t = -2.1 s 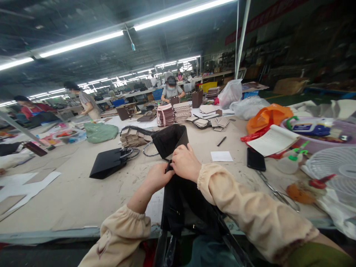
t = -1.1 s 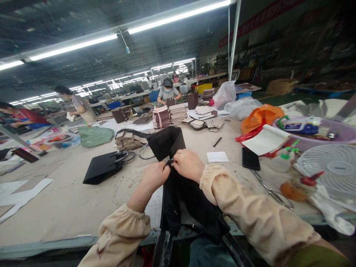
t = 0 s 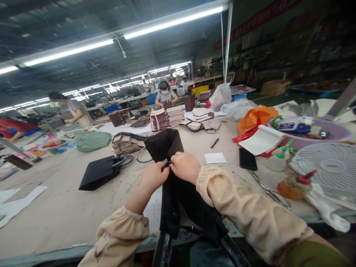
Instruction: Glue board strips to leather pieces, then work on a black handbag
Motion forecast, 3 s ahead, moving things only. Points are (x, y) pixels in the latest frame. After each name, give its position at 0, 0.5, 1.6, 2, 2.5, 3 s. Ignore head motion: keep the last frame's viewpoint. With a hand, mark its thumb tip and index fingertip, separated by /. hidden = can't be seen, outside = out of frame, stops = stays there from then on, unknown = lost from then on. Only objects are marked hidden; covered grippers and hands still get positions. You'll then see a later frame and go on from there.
left hand: (167, 168)/(164, 174) (167, 166)/(163, 172) (169, 169)/(169, 165) (169, 168)/(171, 169) stops
right hand: (171, 164)/(174, 163) (177, 169)/(175, 160) stops

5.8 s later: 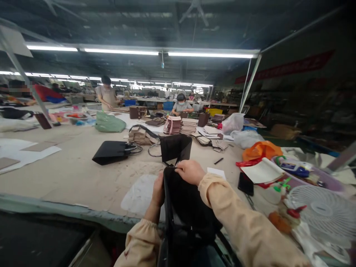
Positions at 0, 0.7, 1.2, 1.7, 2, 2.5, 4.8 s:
black handbag with gold clasp: (188, 215) (188, 209) (190, 207) (196, 213) (196, 212) (196, 209) (190, 187)
left hand: (161, 173)/(169, 172) (162, 173)/(171, 176) (171, 172)/(176, 172) (175, 171)/(180, 169) (173, 172)/(178, 168) (174, 172)/(181, 174) unknown
right hand: (176, 170)/(179, 173) (168, 172)/(167, 174) (174, 169)/(179, 174) (178, 168)/(182, 173) (182, 174)/(176, 171) (186, 174)/(178, 168) (183, 172)/(172, 172)

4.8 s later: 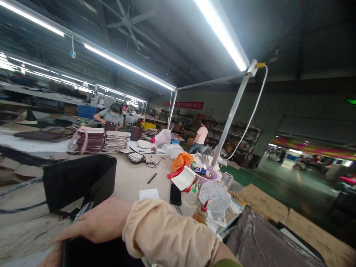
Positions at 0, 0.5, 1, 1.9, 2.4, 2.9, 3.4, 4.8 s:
black handbag with gold clasp: (100, 254) (101, 255) outside outside outside outside outside hidden
right hand: (86, 230)/(57, 242) (76, 237)/(73, 229) (87, 243)/(93, 211) (143, 228)/(136, 221) (141, 243)/(135, 236) (135, 248)/(131, 239) (130, 251)/(124, 246) (129, 264)/outside

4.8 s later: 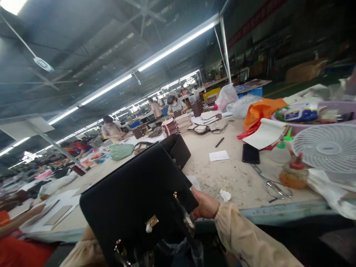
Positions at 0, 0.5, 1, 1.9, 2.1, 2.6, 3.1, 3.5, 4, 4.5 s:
black handbag with gold clasp: (139, 204) (169, 190) (185, 192) (181, 192) (182, 194) (183, 195) (174, 204) (171, 207) stops
right hand: (191, 186)/(180, 208) (203, 195)/(193, 197) (206, 214)/(191, 180) (198, 211)/(205, 187) (196, 229)/(205, 198) (193, 215)/(201, 180) (189, 234)/(181, 220) (160, 205)/(151, 192) (159, 196)/(159, 197) (162, 192)/(169, 193)

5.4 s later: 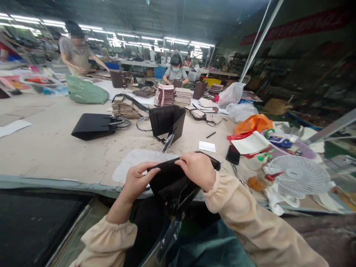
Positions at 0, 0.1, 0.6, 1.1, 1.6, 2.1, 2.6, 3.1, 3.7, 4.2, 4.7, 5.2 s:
black handbag with gold clasp: (178, 184) (178, 183) (178, 183) (181, 183) (181, 183) (181, 182) (183, 182) (183, 182) (184, 182) (185, 182) (187, 183) (190, 184)
left hand: (158, 170)/(159, 167) (158, 170)/(159, 167) (159, 169)/(159, 167) (167, 168)/(168, 167) (166, 164)/(166, 166) (166, 165)/(165, 167) (172, 168)/(170, 168) (174, 157)/(170, 163) (176, 159)/(170, 166) (183, 160)/(180, 160) (186, 154)/(181, 160) (186, 153)/(181, 160)
right hand: (177, 160)/(182, 163) (177, 160)/(182, 164) (176, 160)/(182, 163) (177, 158)/(183, 161) (184, 156)/(187, 158) (184, 156)/(188, 156) (185, 156)/(185, 158) (191, 157)/(191, 154) (193, 154)/(191, 154) (193, 153)/(192, 154) (200, 156)/(198, 155) (197, 160)/(203, 157)

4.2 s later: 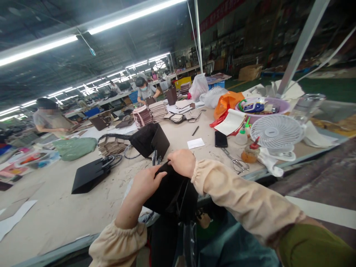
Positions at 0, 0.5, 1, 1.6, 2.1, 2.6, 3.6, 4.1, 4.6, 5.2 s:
black handbag with gold clasp: (174, 191) (175, 191) (178, 191) (179, 190) (175, 190) (178, 179) (179, 174) (171, 184) (176, 187) (172, 182)
left hand: (164, 172)/(164, 173) (166, 165)/(165, 172) (166, 165)/(165, 172) (167, 166)/(165, 174) (167, 167)/(167, 173) (172, 166)/(170, 169) (167, 159)/(166, 161) (162, 163)/(163, 168) unknown
right hand: (169, 162)/(171, 163) (175, 163)/(174, 162) (173, 167)/(179, 161) (177, 157)/(182, 158) stops

